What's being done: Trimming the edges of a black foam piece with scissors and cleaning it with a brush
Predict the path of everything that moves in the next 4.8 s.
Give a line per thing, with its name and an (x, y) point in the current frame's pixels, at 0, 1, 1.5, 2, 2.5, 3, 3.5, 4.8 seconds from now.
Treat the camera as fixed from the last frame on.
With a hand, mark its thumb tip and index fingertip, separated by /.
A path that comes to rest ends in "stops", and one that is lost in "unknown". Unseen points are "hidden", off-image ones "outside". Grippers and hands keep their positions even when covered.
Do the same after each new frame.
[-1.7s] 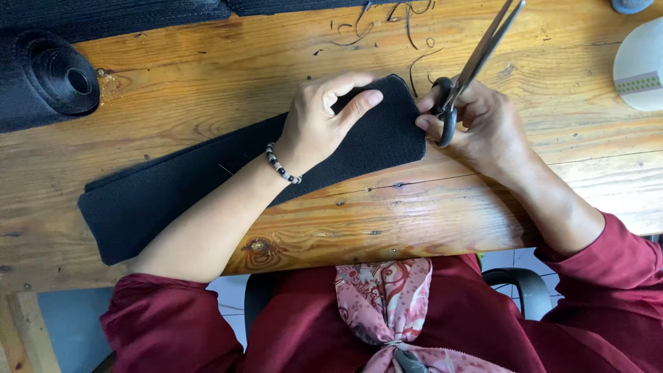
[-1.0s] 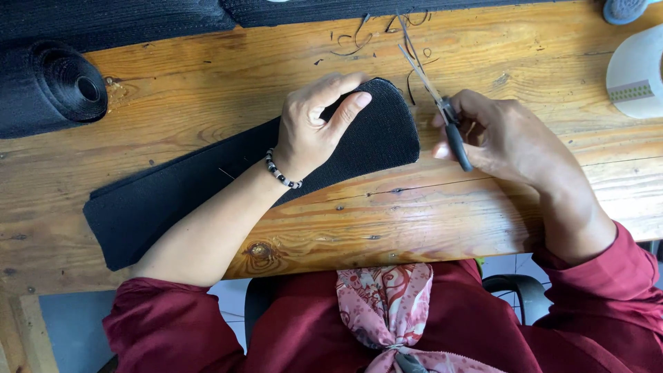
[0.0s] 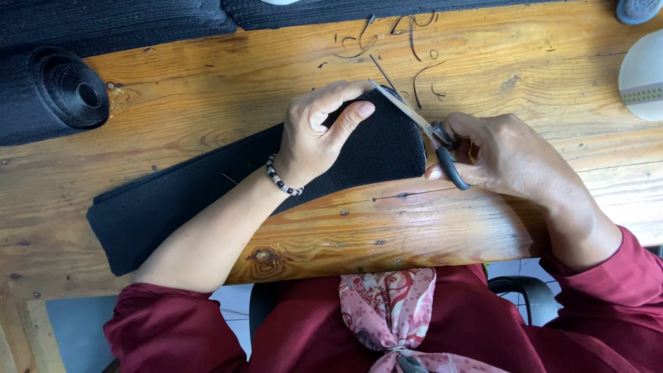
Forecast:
left hand: (365, 104)/(371, 89) (364, 107)/(370, 91) (370, 108)/(371, 94) (370, 109)/(370, 96) (369, 110)/(372, 95) (367, 110)/(370, 95) (367, 112)/(369, 96) (370, 117)/(374, 104)
right hand: (434, 176)/(442, 150) (444, 164)/(446, 149) (443, 177)/(457, 148) (444, 187)/(463, 153) (442, 186)/(465, 157) (438, 171)/(463, 150) (435, 168)/(465, 152) (451, 157)/(466, 145)

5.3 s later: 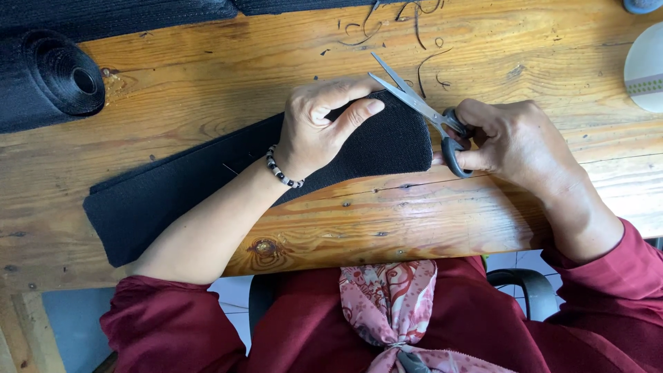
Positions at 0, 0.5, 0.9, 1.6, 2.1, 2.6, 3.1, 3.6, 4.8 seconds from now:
scissors with dark handles: (431, 115) (501, 75) (467, 76) (446, 85) (441, 83) (452, 83) (450, 81) (447, 80) (442, 85)
left hand: (377, 103)/(383, 90) (383, 107)/(388, 93) (377, 92)/(375, 78) (380, 94)/(372, 68) (383, 96)/(359, 84) (380, 94)/(359, 88) (372, 82)/(368, 80) (374, 82)/(370, 78) (375, 92)/(367, 82)
right hand: (456, 145)/(473, 136) (462, 119)/(473, 106) (446, 119)/(440, 111) (419, 128)/(434, 117) (416, 122)/(431, 113) (417, 123)/(435, 113) (417, 124)/(435, 113) (418, 122)/(434, 112) (425, 126)/(438, 104)

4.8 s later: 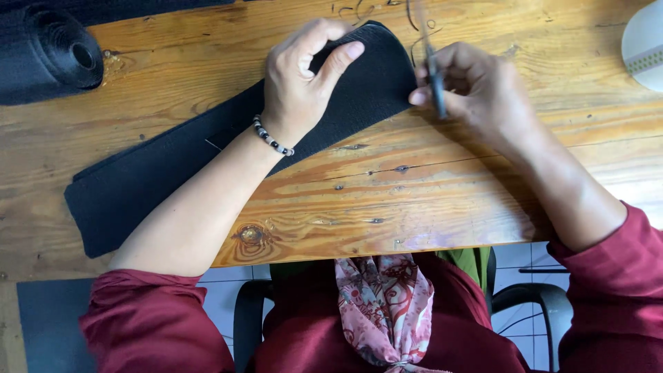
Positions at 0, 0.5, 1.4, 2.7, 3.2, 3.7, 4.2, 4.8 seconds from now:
black foam strip: (236, 128) (230, 135) (290, 185) (290, 170) (284, 177) (285, 171) stops
scissors with dark handles: (430, 57) (423, 60) (409, 14) (436, 13) (437, 17) (435, 41) (419, 63) (418, 72)
left hand: (358, 46)/(352, 41) (362, 42)/(353, 40) (323, 61)/(326, 56) (324, 65)/(319, 53) (320, 71)/(320, 64) (317, 66)/(307, 56) stops
right hand: (415, 101)/(427, 78) (403, 88)/(422, 83) (390, 63)/(402, 50) (387, 57)/(396, 46) (389, 59)/(400, 50) (425, 90)/(439, 85) (430, 112)/(434, 100) (430, 120)/(437, 99)

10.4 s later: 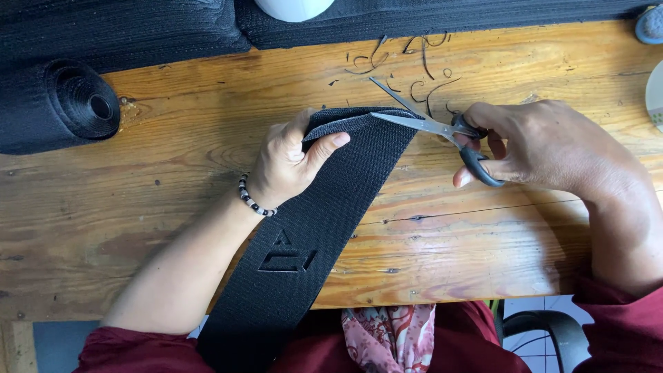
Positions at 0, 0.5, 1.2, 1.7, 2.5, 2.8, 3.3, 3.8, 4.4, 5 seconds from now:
right hand: (460, 181)/(479, 143) (461, 183)/(479, 141) (459, 184)/(477, 143) (459, 188)/(478, 148) (459, 189)/(481, 148) (458, 188)/(486, 150) (462, 180)/(493, 148) (458, 182)/(492, 149) (460, 178)/(497, 149) (457, 180)/(497, 150)

